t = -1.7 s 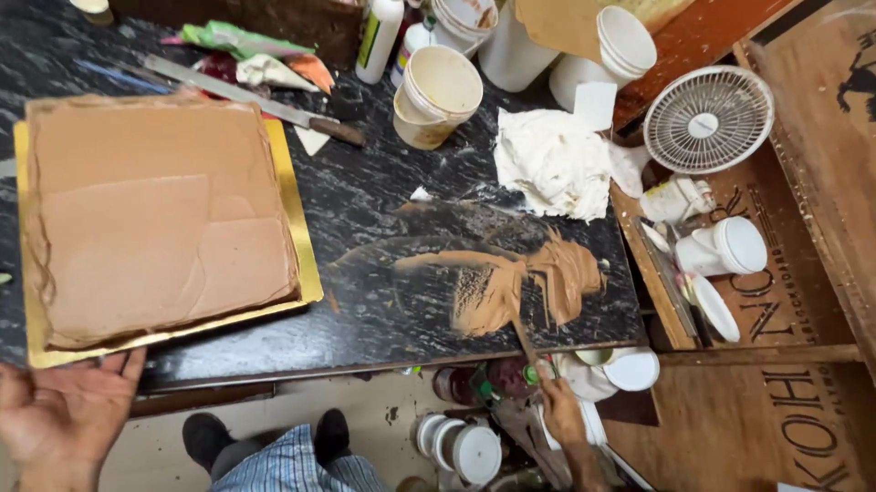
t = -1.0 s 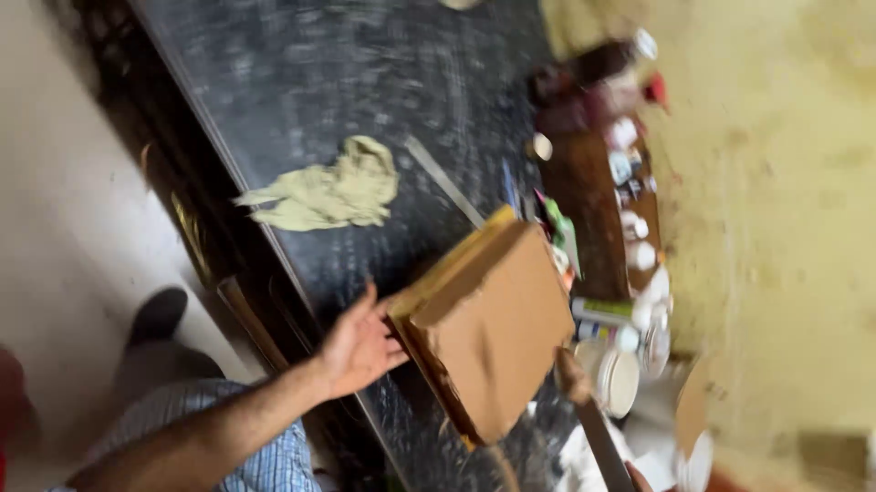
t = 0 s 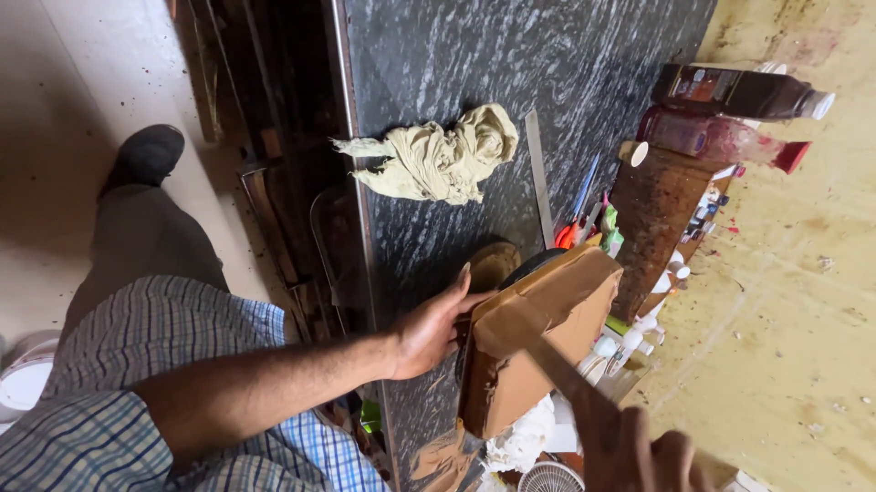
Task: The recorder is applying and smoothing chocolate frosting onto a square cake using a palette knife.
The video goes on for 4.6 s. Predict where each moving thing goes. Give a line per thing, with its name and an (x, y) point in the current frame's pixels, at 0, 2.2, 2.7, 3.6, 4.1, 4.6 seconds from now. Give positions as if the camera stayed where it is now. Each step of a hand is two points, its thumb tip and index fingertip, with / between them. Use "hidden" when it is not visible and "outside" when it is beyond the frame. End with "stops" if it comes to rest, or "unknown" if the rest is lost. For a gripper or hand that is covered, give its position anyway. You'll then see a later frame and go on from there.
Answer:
square chocolate cake on gold board: (539, 339) hidden (541, 361) (494, 348) (502, 343) (511, 346)
blue-handled palette knife: (582, 394) outside outside (579, 362) (599, 353) (520, 435)
right hand: (590, 434)/(571, 382) outside outside (600, 411)/(568, 347) (608, 386)/(588, 342) (567, 456)/(524, 424)

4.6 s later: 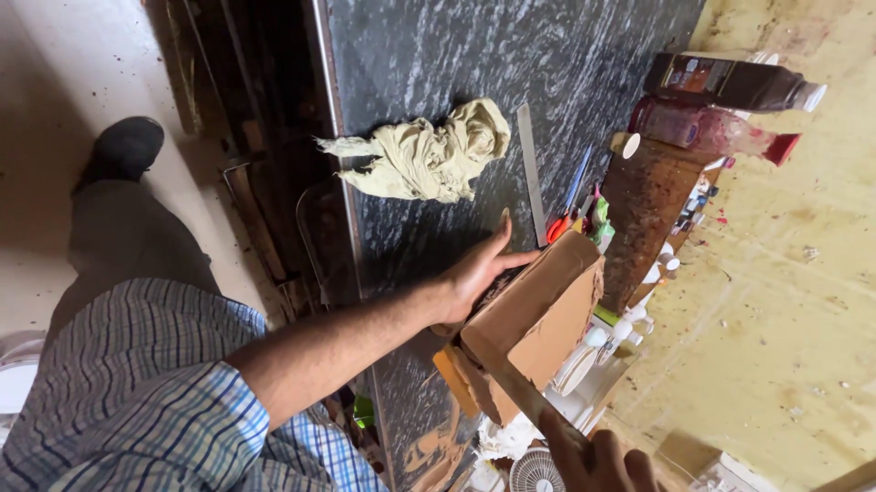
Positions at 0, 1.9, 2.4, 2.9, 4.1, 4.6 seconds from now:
square chocolate cake on gold board: (527, 325) outside (578, 454) (560, 468) stops
blue-handled palette knife: (545, 417) outside (406, 462) (455, 454) outside outside
pale green rag: (427, 154) (427, 154) (427, 154) (427, 154) (427, 154) (289, 398)
left hand: (501, 218)/(542, 258) (484, 382)/(460, 316) (434, 288)/(404, 237) unknown
right hand: (594, 437)/(550, 405) outside (357, 479)/(377, 472) (414, 472)/(428, 461) outside/(370, 486) (263, 477)/(287, 421)

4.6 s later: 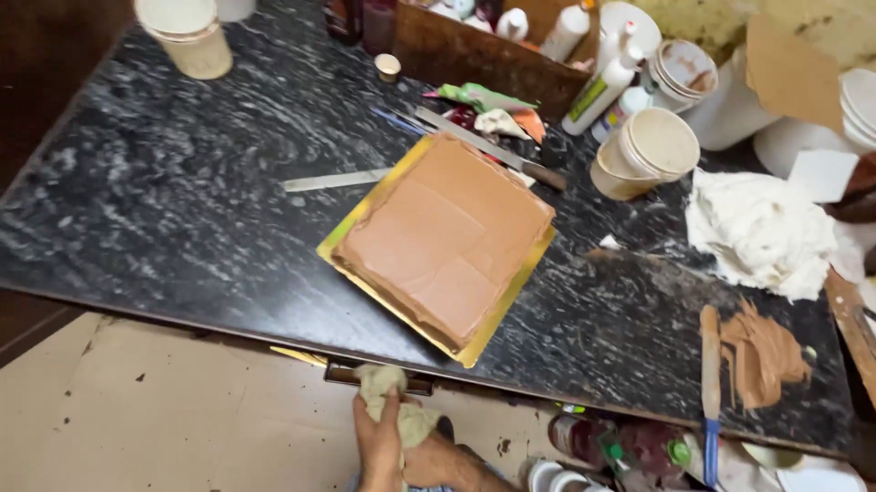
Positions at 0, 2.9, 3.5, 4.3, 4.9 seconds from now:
square chocolate cake on gold board: (443, 246) (443, 246) (443, 246) (426, 248) (440, 240)
long dark-handled palette knife: hidden (458, 339) (584, 372) (519, 304) (569, 286)
pale green rag: (394, 403) (538, 404) (195, 273) (241, 247) (241, 247)
left hand: (399, 397)/(390, 377) (502, 373)/(487, 354) (157, 274)/(111, 281) (312, 334)/(349, 300) (318, 352)/(393, 327)

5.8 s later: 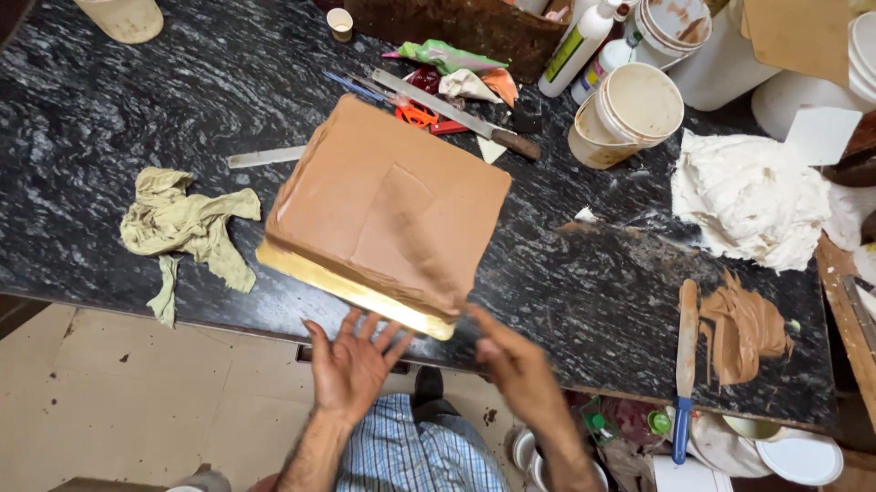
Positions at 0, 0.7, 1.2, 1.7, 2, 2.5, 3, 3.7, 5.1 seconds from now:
square chocolate cake on gold board: (386, 212) (388, 223) (394, 215) (402, 208) (392, 218) (399, 215) (398, 219) (396, 252) (411, 235)
long dark-handled palette knife: (438, 280) (563, 309) (489, 259) (498, 247) (540, 272) (418, 281) (613, 326) (558, 233) (405, 280)
left hand: (298, 325)/(368, 304) (226, 300)/(320, 277) (251, 299)/(336, 273) (298, 320)/(377, 303) (247, 299)/(341, 280) (295, 311)/(371, 288) (288, 311)/(367, 287) (240, 301)/(307, 267) (290, 282)/(337, 253)
right hand: (489, 345)/(477, 318) (559, 365)/(567, 335) (516, 327)/(509, 291) (524, 324)/(524, 287) (559, 339)/(560, 308) (461, 349)/(452, 312) (590, 382)/(608, 349) (562, 306)/(569, 276) (462, 354)/(456, 316)

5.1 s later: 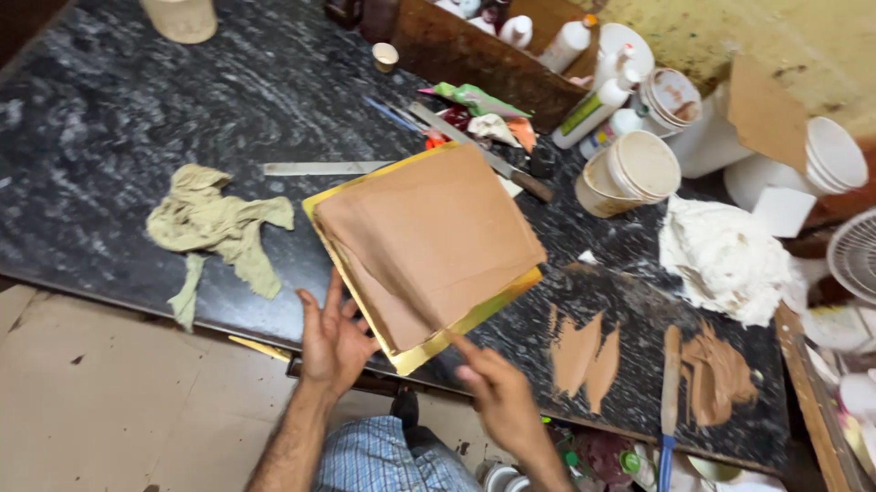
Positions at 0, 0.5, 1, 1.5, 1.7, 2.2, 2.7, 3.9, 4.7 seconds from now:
square chocolate cake on gold board: (424, 250) (416, 250) (416, 250) (427, 248) (437, 246) (424, 242) (409, 241) (432, 237) (407, 236)
long dark-handled palette knife: (411, 294) (529, 361) (524, 230) (470, 246) (437, 259) (411, 336) (514, 352) (377, 334) (563, 337)
left hand: (299, 291)/(343, 264) (297, 287)/(326, 264) (293, 292)/(323, 266) (306, 292)/(336, 265) (313, 293)/(344, 265) (284, 301)/(336, 266) (278, 290)/(323, 261) (294, 291)/(344, 261) (247, 309)/(311, 278)
right hand: (465, 369)/(459, 332) (527, 413)/(536, 383) (548, 295)/(547, 269) (505, 317)/(497, 282) (478, 332)/(468, 293) (470, 400)/(459, 366) (522, 400)/(530, 371) (440, 410)/(428, 368) (553, 381)/(565, 351)

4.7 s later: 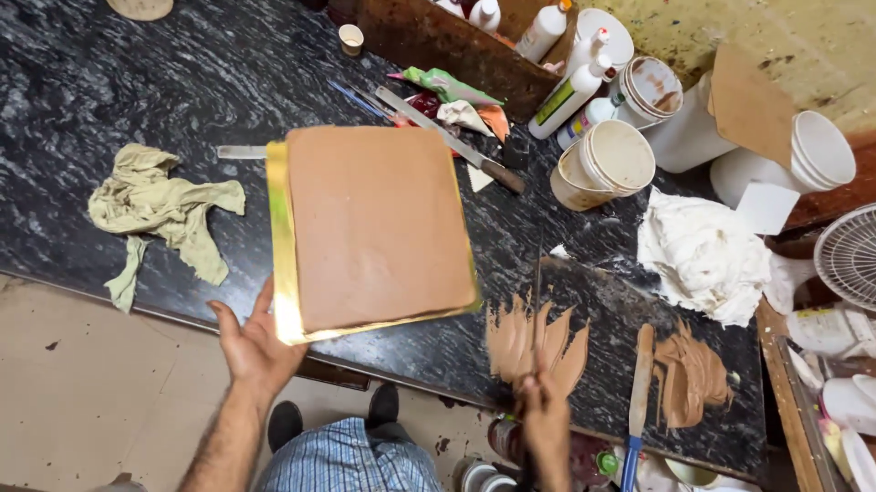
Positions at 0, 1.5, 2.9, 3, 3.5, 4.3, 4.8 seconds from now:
square chocolate cake on gold board: (375, 230) (374, 221) (383, 222) (381, 223) (382, 219) (371, 200) (370, 199)
long dark-handled palette knife: (535, 335) (451, 272) (409, 368) (499, 351) (539, 312) (413, 285) (528, 304)
left hand: (204, 300)/(277, 271) (232, 304)/(307, 272) (251, 286)/(333, 267) (256, 286)/(333, 269) (225, 247)/(285, 224) (204, 218)/(262, 197) (197, 246)/(246, 218)
right hand: (524, 380)/(536, 350) (475, 365)/(468, 323) (451, 415)/(443, 380) (492, 394)/(493, 365) (524, 381)/(532, 352) (486, 331)/(455, 307) (515, 363)/(521, 341)

